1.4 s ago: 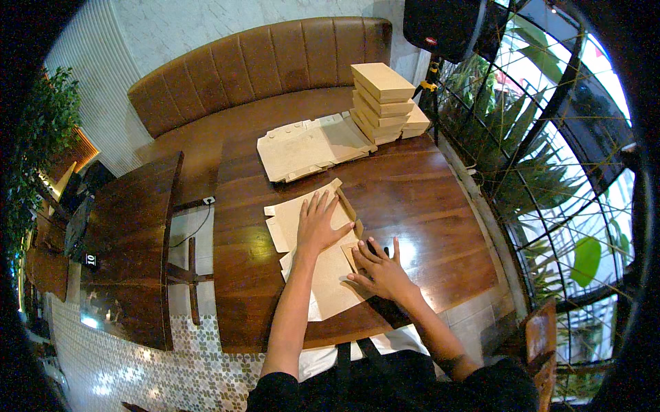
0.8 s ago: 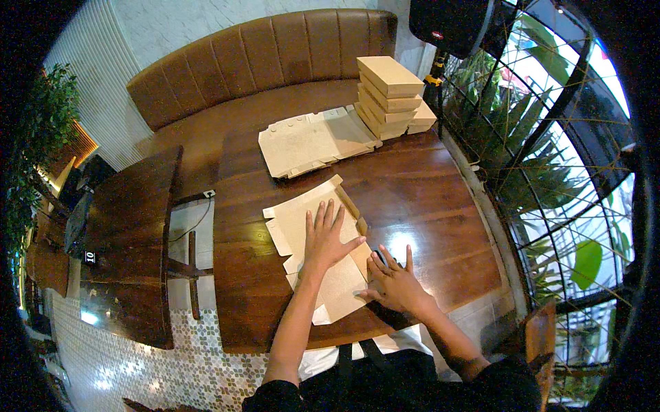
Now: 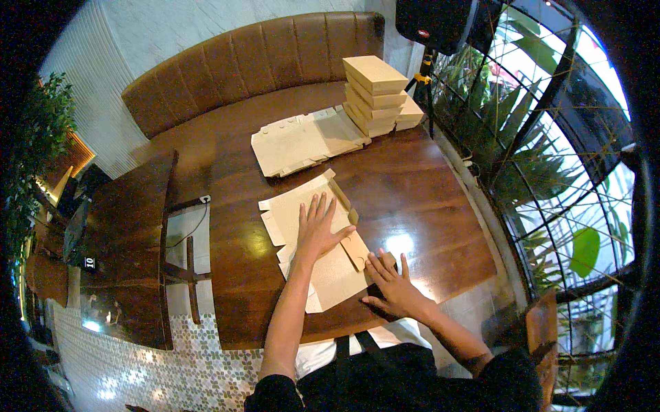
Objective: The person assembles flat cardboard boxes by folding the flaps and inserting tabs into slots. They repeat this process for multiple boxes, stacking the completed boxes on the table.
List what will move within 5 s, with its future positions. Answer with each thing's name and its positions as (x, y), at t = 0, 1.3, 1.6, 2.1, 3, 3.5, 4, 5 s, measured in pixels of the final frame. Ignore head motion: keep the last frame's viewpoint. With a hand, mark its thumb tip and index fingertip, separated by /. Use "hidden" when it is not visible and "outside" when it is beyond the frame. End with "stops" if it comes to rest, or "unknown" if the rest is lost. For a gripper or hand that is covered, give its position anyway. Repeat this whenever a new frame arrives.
unfolded brown cardboard box: (316, 242) (313, 237) (315, 236) (314, 232) (294, 220) (296, 221) (297, 224) (294, 226)
left hand: (352, 227)/(332, 198) (366, 246)/(337, 211) (368, 245)/(339, 210) (337, 226)/(330, 212) (309, 238)/(302, 220) (343, 274)/(324, 250) (296, 284)/(272, 266) (289, 286)/(269, 274)
right hand: (363, 298)/(367, 267) (359, 279)/(369, 248) (379, 288)/(385, 256) (371, 268)/(376, 242) (335, 239)/(344, 215) (331, 263)/(325, 239) (340, 266)/(342, 237) (349, 255)/(355, 223)

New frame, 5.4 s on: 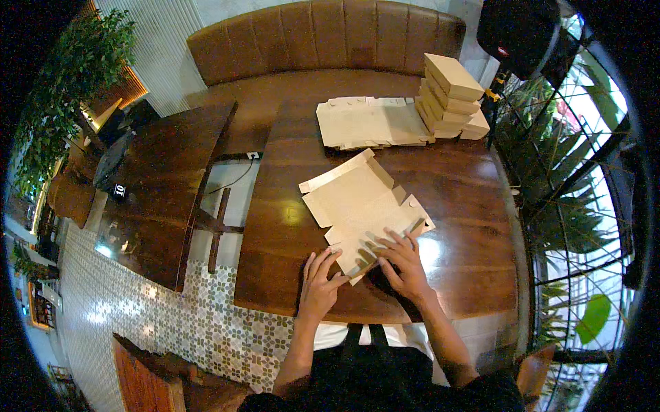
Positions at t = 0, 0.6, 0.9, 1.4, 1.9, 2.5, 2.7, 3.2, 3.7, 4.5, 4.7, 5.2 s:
unfolded brown cardboard box: (363, 214) (373, 228) (375, 227) (379, 223) (388, 226) (393, 225) (392, 225) (390, 223) (389, 223) (390, 222) (391, 223) (384, 223)
left hand: (340, 276)/(346, 275) (334, 276)/(327, 256) (361, 281)/(352, 253) (355, 260)/(358, 243) (364, 265)/(365, 245) (361, 253)/(363, 236) (347, 239)/(336, 222) (339, 234)/(345, 225) (361, 241)/(358, 226) (360, 244)/(359, 229) (360, 245)/(358, 225) (360, 245)/(356, 222)
right hand: (381, 263)/(377, 248) (375, 293)/(385, 291) (376, 291)/(383, 285) (359, 287)/(362, 261) (359, 310)/(369, 272) (353, 303)/(365, 267) (356, 303)/(364, 269) (359, 287)/(361, 263) (367, 268)/(364, 260) (370, 207)/(380, 189) (404, 212)/(415, 198) (404, 234)/(422, 214)

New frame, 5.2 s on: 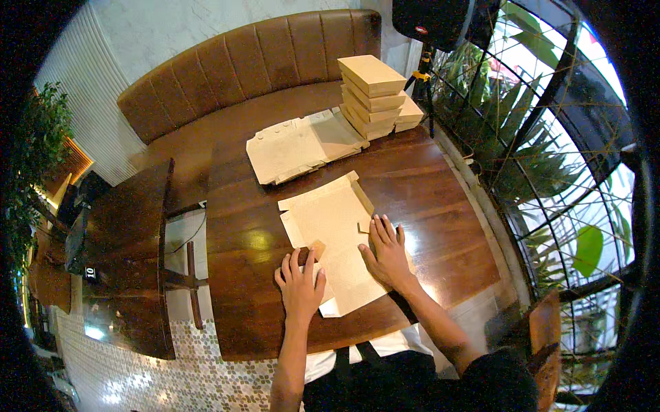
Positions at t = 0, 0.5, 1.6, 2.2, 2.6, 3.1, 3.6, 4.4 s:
left hand: (322, 271)/(311, 250) (321, 270)/(309, 249) (321, 270)/(304, 249) (319, 271)/(312, 248) (315, 269)/(301, 256) (309, 266)/(296, 255) (298, 231)/(293, 221) (291, 226)/(289, 207)
right hand: (362, 247)/(375, 222) (356, 242)/(367, 218) (345, 207)/(354, 188) (341, 204)/(350, 193) (356, 193)/(353, 178) (317, 234)/(315, 217) (318, 237)/(315, 221) (303, 257)/(298, 239)

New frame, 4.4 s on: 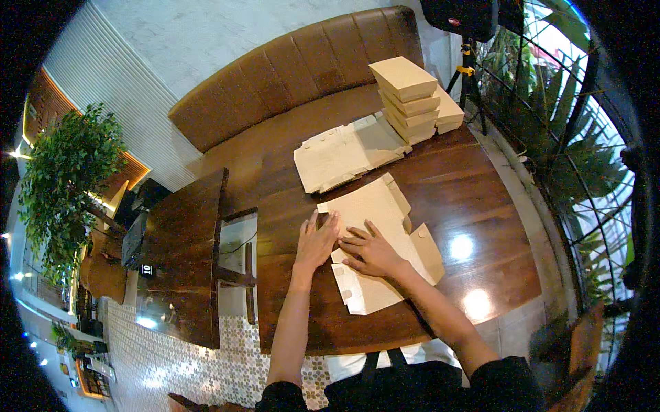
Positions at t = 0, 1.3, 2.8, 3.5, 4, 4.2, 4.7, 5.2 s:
unfolded brown cardboard box: (376, 243) (376, 251) (376, 255) (375, 255) (372, 255) (377, 256) (388, 244) (400, 230)
left hand: (336, 232)/(335, 213) (331, 234)/(319, 218) (368, 204)/(365, 189) (349, 226)/(341, 210) (324, 229)/(318, 217) (319, 230)/(320, 222) (329, 237)/(335, 227) (340, 245)/(344, 233)
right hand: (345, 262)/(342, 244) (341, 279)/(333, 256) (345, 278)/(338, 255) (350, 261)/(345, 248) (365, 237)/(363, 227) (369, 225)/(370, 213) (375, 194)/(382, 177) (369, 186)/(377, 173)

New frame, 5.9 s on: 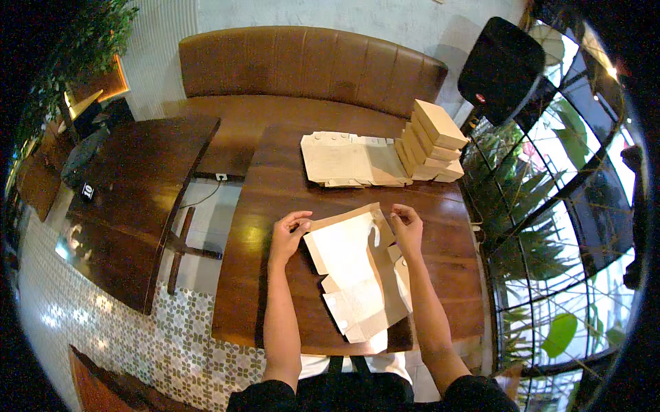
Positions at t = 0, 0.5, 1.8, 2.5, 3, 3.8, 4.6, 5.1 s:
unfolded brown cardboard box: (357, 271) (369, 278) (338, 270) (338, 256) (328, 251) (331, 253) (328, 252) (334, 250)
left hand: (310, 222)/(309, 213) (333, 244)/(343, 231) (328, 257)/(343, 243) (383, 298)/(382, 282) (367, 283)/(369, 271) (372, 298)/(366, 278) (360, 300)/(354, 281) (358, 298)/(357, 280)
right hand: (394, 213)/(395, 206) (421, 248)/(418, 242) (422, 247)/(419, 243) (386, 276)/(388, 256) (379, 273)/(382, 257) (374, 278)/(378, 265) (374, 285)/(377, 275) (377, 284)/(385, 278)

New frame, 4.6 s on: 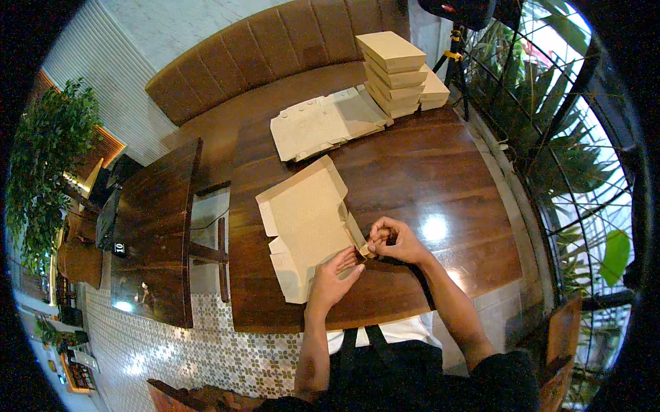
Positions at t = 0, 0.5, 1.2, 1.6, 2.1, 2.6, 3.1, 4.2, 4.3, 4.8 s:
unfolded brown cardboard box: (310, 228) (314, 225) (312, 225) (313, 224) (315, 222) (321, 224) (336, 218) (343, 214) stops
left hand: (361, 267)/(353, 248) (355, 266)/(353, 246) (364, 266)/(355, 245) (361, 251)/(358, 245) (364, 250)/(359, 242) (380, 262)/(370, 243) (284, 258)/(283, 259) (325, 270)/(312, 260) (323, 270)/(312, 261) (318, 271)/(317, 278)
right hand: (370, 248)/(372, 236) (371, 247)/(379, 238) (370, 242)/(381, 234) (370, 244)/(382, 236) (370, 249)/(376, 238) (371, 245)/(374, 232) (386, 233)/(391, 221) (336, 274)/(339, 267) (336, 278)/(337, 268) (340, 263)/(343, 257)

